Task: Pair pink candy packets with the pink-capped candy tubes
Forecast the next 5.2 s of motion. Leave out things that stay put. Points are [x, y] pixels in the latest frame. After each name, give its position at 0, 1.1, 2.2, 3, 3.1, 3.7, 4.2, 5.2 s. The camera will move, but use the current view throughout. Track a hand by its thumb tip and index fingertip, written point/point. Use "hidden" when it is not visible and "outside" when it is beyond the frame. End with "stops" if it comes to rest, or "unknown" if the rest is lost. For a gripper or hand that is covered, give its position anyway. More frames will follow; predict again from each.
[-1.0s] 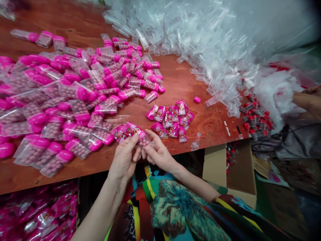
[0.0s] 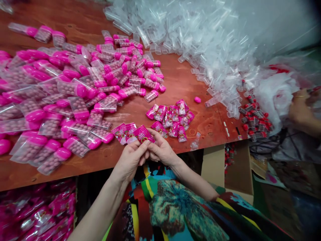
pink-capped candy tube: [145, 136] hidden [172, 100] stops
pink printed candy packet: [142, 135] hidden [174, 101] stops
pink-capped candy tube: [151, 96] [151, 96] [151, 96] [151, 96] [151, 96] [149, 95] [142, 123] [143, 126]
pink printed candy packet: [130, 131] [130, 131] [128, 134] [131, 122] [130, 120] [129, 115] [123, 117] [130, 116]
left hand: [153, 141]/[147, 152] [152, 150]/[154, 152] [133, 136]/[130, 149] [136, 128]/[131, 139] [134, 123]/[129, 135] [133, 115]/[119, 123] [127, 115]/[119, 123] [140, 121]/[135, 126]
right hand: [146, 145]/[142, 130] [173, 128]/[182, 111] [144, 139]/[132, 127] [136, 126]/[133, 123] [137, 119]/[133, 116] [148, 98]/[150, 91] [140, 122]/[141, 113] [140, 129]/[143, 117]

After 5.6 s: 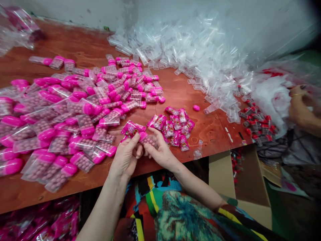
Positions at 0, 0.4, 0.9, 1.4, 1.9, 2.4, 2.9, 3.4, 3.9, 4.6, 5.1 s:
pink printed candy packet: [136, 131] [139, 132] [141, 138] [142, 140] [146, 141] hidden hidden hidden hidden hidden hidden
pink-capped candy tube: hidden hidden hidden hidden [158, 99] [158, 99] [158, 99] [158, 99] [158, 99] [165, 96] [145, 147]
pink printed candy packet: hidden hidden hidden hidden [138, 132] [138, 132] [139, 136] [136, 135] [133, 129] [122, 132] [123, 140]
left hand: [144, 133]/[141, 146] [146, 134]/[144, 147] [148, 138]/[146, 149] [150, 140]/[148, 151] [157, 146]/[154, 149] [118, 133]/[126, 145] [134, 150]/[135, 168] [142, 139]/[140, 149] [140, 132]/[137, 138] [125, 132]/[120, 138] [126, 136]/[122, 145]
right hand: [144, 145]/[146, 129] [145, 146]/[146, 130] [144, 148]/[145, 133] [150, 145]/[145, 135] [151, 150]/[147, 137] [155, 143]/[153, 133] [140, 141]/[141, 132] [141, 137]/[139, 131] [140, 123]/[134, 122] [165, 102]/[163, 96] [141, 147]/[142, 146]

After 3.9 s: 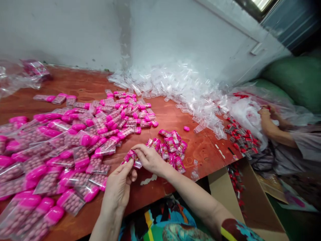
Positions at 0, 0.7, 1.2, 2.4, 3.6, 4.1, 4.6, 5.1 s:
pink-capped candy tube: [151, 124] [159, 122] [143, 176] [141, 187] [141, 180] [141, 179] [139, 180] [142, 178]
pink printed candy packet: [130, 157] [119, 161] [120, 169] [127, 176] [129, 170] [128, 170] [133, 171] [133, 170]
left hand: [137, 160]/[134, 165] [123, 161]/[117, 168] [124, 165]/[119, 175] [140, 176]/[139, 186] [138, 172]/[138, 189] [140, 174]/[140, 186] [140, 172]/[141, 184] [141, 171]/[142, 181]
right hand: [137, 150]/[131, 149] [158, 127]/[156, 122] [139, 176]/[139, 174] [137, 187]/[135, 169] [136, 189]/[137, 171] [137, 188]/[138, 171] [142, 183]/[140, 168] [143, 180]/[140, 170]

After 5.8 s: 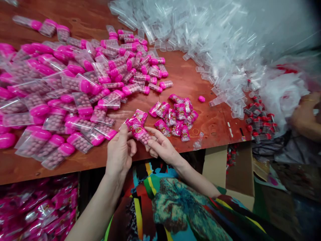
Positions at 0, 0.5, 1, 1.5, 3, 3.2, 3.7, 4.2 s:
pink printed candy packet: [135, 127] [141, 131] [146, 133] [145, 135] hidden hidden hidden hidden
pink printed candy packet: [140, 116] [140, 116] [140, 116] [140, 116] [139, 131] [136, 133] [132, 121] [129, 136]
left hand: [132, 123]/[134, 136] [149, 133]/[147, 142] [156, 140]/[154, 148] [151, 137]/[144, 128] [143, 143]/[142, 132] [142, 145]/[136, 130] [129, 127]/[131, 130] [130, 145]/[127, 145]
right hand: [145, 141]/[143, 129] [147, 137]/[146, 128] [150, 145]/[147, 132] [150, 148]/[145, 133] [140, 127]/[140, 125] [141, 125]/[139, 125] [131, 122]/[136, 110] [135, 131]/[136, 132]

